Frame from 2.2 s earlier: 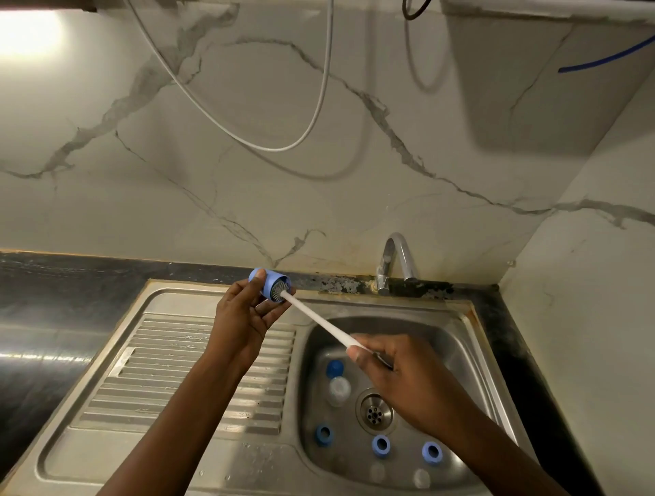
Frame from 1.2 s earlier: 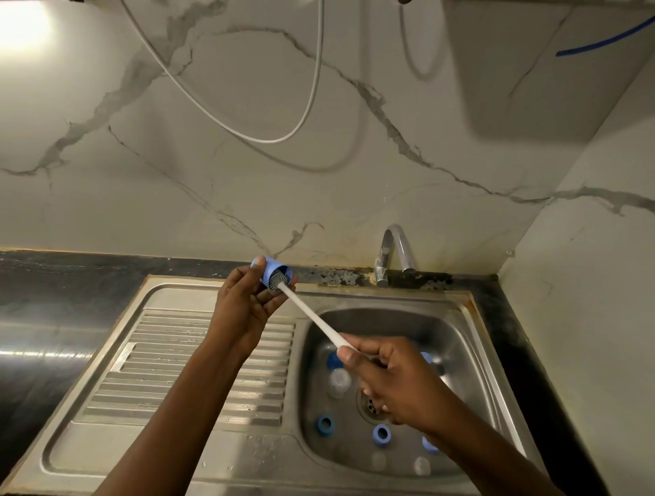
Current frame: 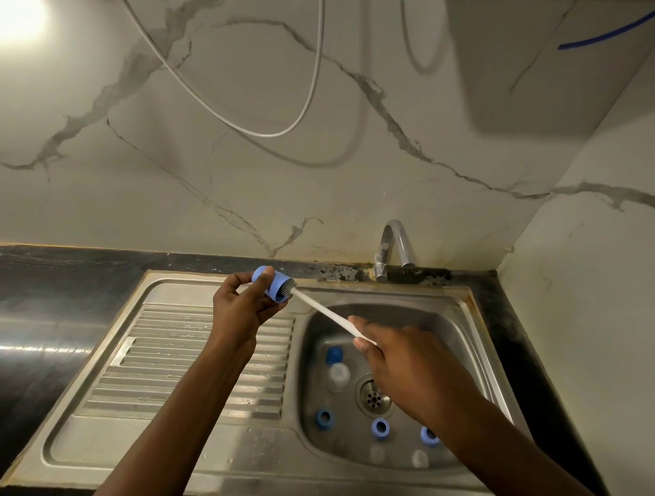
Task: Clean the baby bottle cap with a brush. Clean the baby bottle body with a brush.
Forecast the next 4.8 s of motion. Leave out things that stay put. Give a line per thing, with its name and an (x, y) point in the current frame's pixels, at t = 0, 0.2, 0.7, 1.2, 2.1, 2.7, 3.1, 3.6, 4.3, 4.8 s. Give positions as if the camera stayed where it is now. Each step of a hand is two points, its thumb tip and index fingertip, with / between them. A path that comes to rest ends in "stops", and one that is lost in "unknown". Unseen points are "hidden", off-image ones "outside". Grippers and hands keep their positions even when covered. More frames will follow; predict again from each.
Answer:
white bottle brush: (336, 318) (328, 336) (336, 311) (332, 325) (399, 345) (437, 357) (445, 363) (453, 364) (455, 362) (402, 329)
light blue bottle cap: (273, 284) (269, 286) (275, 280) (278, 282) (325, 289) (365, 342) (370, 354) stops
translucent baby bottle body: hidden hidden hidden hidden (408, 388) (408, 388) (408, 388) (408, 388) (404, 378) (356, 317)
left hand: (267, 271)/(262, 275) (261, 272)/(262, 278) (268, 267)/(266, 272) (270, 269)/(271, 273) (326, 276)/(322, 281) (378, 346)/(371, 330) (378, 351)/(374, 347) (376, 353)/(371, 338) (416, 390)/(406, 369) (352, 307)/(343, 292)
right hand: (359, 337)/(349, 310) (349, 355)/(336, 334) (357, 331)/(349, 303) (352, 343)/(342, 318) (426, 367)/(412, 351) (458, 385)/(448, 368) (463, 386)/(453, 371) (474, 390)/(466, 374) (478, 392)/(468, 376) (426, 357)/(417, 337)

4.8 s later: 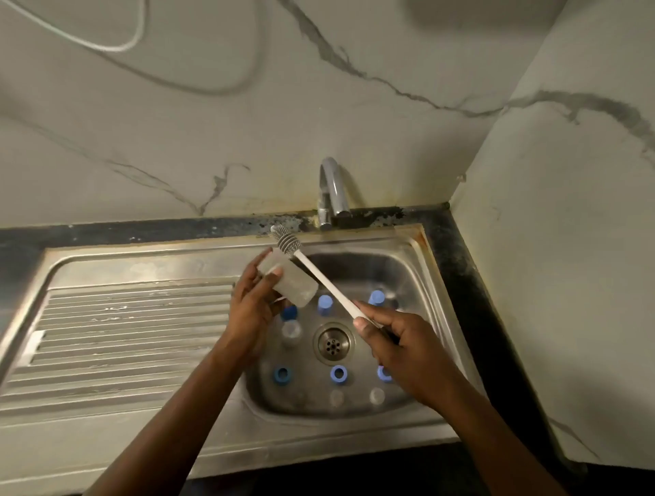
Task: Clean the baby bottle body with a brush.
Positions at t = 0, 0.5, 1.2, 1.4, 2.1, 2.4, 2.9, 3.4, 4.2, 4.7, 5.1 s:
white bottle brush: (334, 291) (246, 297) (202, 295) (201, 293) (203, 273) (214, 241) (209, 275) (215, 247) (219, 252) (224, 270) (227, 249)
translucent baby bottle body: (289, 279) (173, 243) (130, 238) (133, 238) (136, 223) (176, 229) (142, 226) (162, 221) (166, 227) (147, 222) (175, 226)
left hand: (281, 270)/(273, 253) (153, 229)/(178, 227) (97, 226)/(125, 226) (101, 231)/(134, 226) (98, 215)/(131, 209) (145, 222)/(174, 219) (119, 216)/(143, 215) (138, 217)/(165, 213) (146, 225)/(172, 220) (131, 219)/(152, 223) (155, 229)/(181, 227)
right hand: (360, 320)/(351, 297) (285, 326)/(269, 306) (241, 325)/(230, 295) (240, 327)/(231, 294) (240, 308)/(231, 284) (243, 277)/(245, 253) (243, 306)/(239, 278) (240, 280)/(241, 263) (245, 280)/(245, 267) (254, 301)/(250, 277) (255, 279)/(254, 264)

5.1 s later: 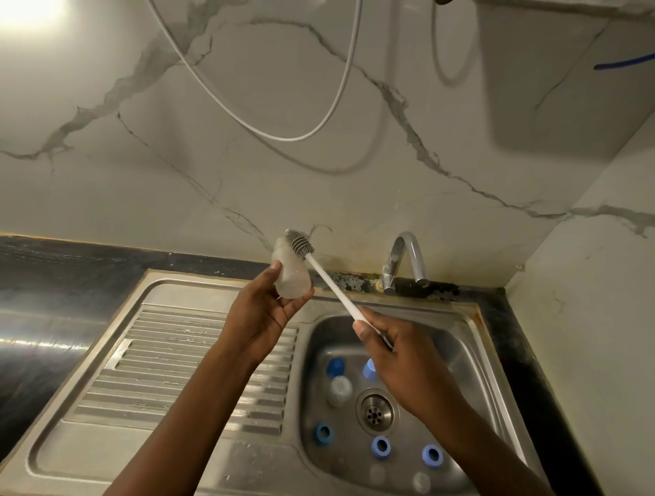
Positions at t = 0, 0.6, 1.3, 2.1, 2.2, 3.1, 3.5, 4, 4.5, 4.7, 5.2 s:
white bottle brush: (339, 294) (333, 313) (332, 291) (333, 290) (336, 289) (338, 287) (349, 298) (347, 301) (341, 302) (343, 304) (338, 296)
translucent baby bottle body: (291, 268) (267, 261) (287, 274) (283, 269) (283, 272) (293, 285) (271, 269) (280, 276) (275, 281) (268, 275) (287, 281)
left hand: (281, 267)/(290, 269) (261, 255)/(270, 260) (280, 265)/(290, 266) (272, 267)/(287, 263) (271, 270)/(285, 265) (299, 290)/(291, 262) (269, 269)/(266, 250) (272, 272)/(285, 261) (262, 272)/(288, 275) (259, 268)/(286, 270) (274, 270)/(300, 274)
right hand: (361, 323)/(355, 310) (359, 343)/(351, 319) (355, 320)/(350, 306) (357, 323)/(351, 309) (360, 320)/(354, 306) (362, 312)/(358, 289) (378, 328)/(373, 304) (371, 328)/(367, 304) (368, 331)/(361, 312) (369, 336)/(363, 313) (364, 326)/(357, 305)

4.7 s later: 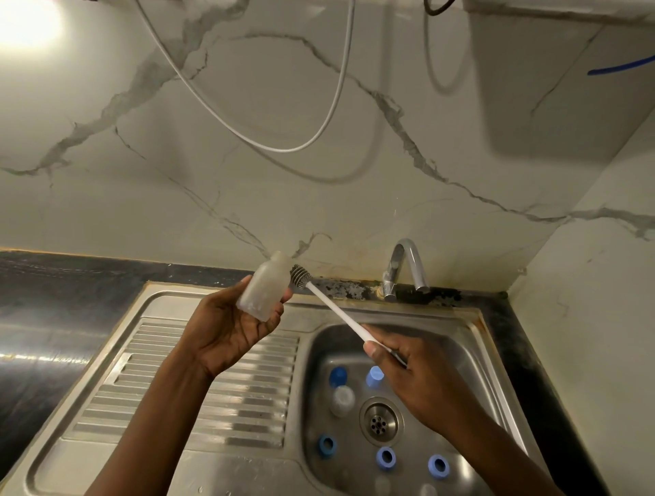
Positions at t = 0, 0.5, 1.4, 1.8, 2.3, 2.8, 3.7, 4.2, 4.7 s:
white bottle brush: (343, 315) (338, 307) (331, 306) (342, 312) (330, 319) (326, 309) (323, 314) (324, 309) (368, 301)
translucent baby bottle body: (266, 287) (285, 292) (278, 277) (271, 276) (265, 274) (278, 279) (259, 272) (280, 281) (281, 285)
left hand: (257, 281)/(285, 281) (272, 282)/(299, 285) (268, 270)/(289, 271) (259, 267)/(281, 266) (253, 267)/(277, 267) (268, 268)/(292, 272) (249, 264)/(276, 264) (269, 270)/(294, 276) (281, 281)/(290, 283)
right hand: (369, 347)/(363, 324) (364, 337)/(357, 315) (355, 343)/(350, 316) (368, 347)/(363, 318) (360, 356)/(354, 322) (352, 350)/(347, 315) (353, 353)/(347, 318) (352, 349)/(346, 315) (398, 335)/(391, 324)

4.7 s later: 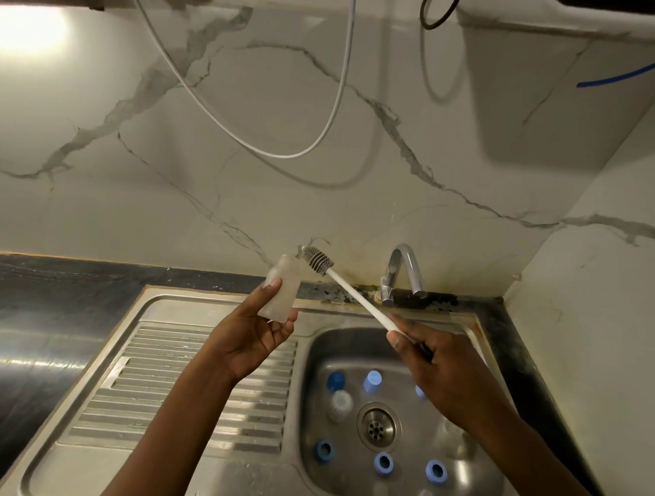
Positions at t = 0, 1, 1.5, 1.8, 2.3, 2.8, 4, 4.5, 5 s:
white bottle brush: (366, 304) (341, 342) (331, 330) (332, 332) (331, 331) (335, 343) (327, 333) (326, 341) (338, 335)
translucent baby bottle body: (280, 288) (268, 299) (282, 298) (276, 295) (282, 290) (290, 298) (272, 296) (269, 296) (253, 291)
left hand: (280, 284)/(289, 286) (268, 287)/(271, 287) (282, 286)/(281, 285) (278, 284)/(272, 280) (279, 279)/(285, 278) (293, 288)/(285, 280) (266, 279)/(271, 282) (268, 282)/(263, 276) (249, 273)/(249, 276)
right hand: (396, 337)/(388, 327) (371, 366)/(357, 344) (359, 359)/(349, 322) (359, 356)/(349, 327) (356, 357)/(346, 327) (355, 362)/(343, 340) (358, 355)/(344, 331) (354, 364)/(340, 344) (378, 369)/(365, 328)

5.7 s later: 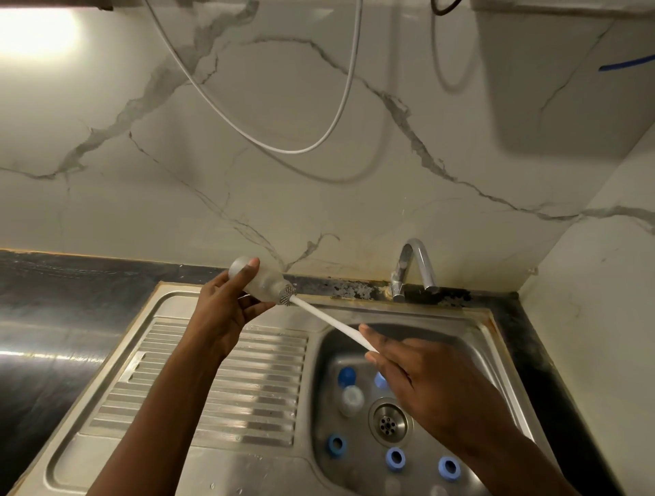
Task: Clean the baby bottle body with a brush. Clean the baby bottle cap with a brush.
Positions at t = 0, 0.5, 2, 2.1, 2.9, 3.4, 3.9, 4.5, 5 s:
white bottle brush: (336, 323) (341, 324) (443, 364) (452, 369) (488, 401) (483, 401) (481, 403) (466, 387) (404, 383)
translucent baby bottle body: (260, 281) (270, 288) (336, 330) (359, 345) (437, 405) (448, 416) (448, 416) (448, 416) hidden
light blue bottle screw ring: (395, 458) (395, 458) (395, 458) (395, 458) (395, 458) (397, 459) (399, 459) (391, 392) (327, 336)
left hand: (255, 264)/(257, 266) (268, 271)/(265, 273) (326, 317)/(318, 316) (348, 337)/(338, 332) (436, 428)/(419, 396) (438, 438)/(426, 404) (407, 466)/(396, 435) (401, 395)/(399, 392) (335, 344)/(330, 331)
right hand: (377, 362)/(361, 318) (373, 350)/(361, 316) (481, 406)/(469, 373) (488, 411)/(477, 378) (521, 439)/(511, 410) (519, 438)/(507, 410) (514, 438)/(503, 411) (501, 420)/(487, 394) (440, 420)/(427, 391)

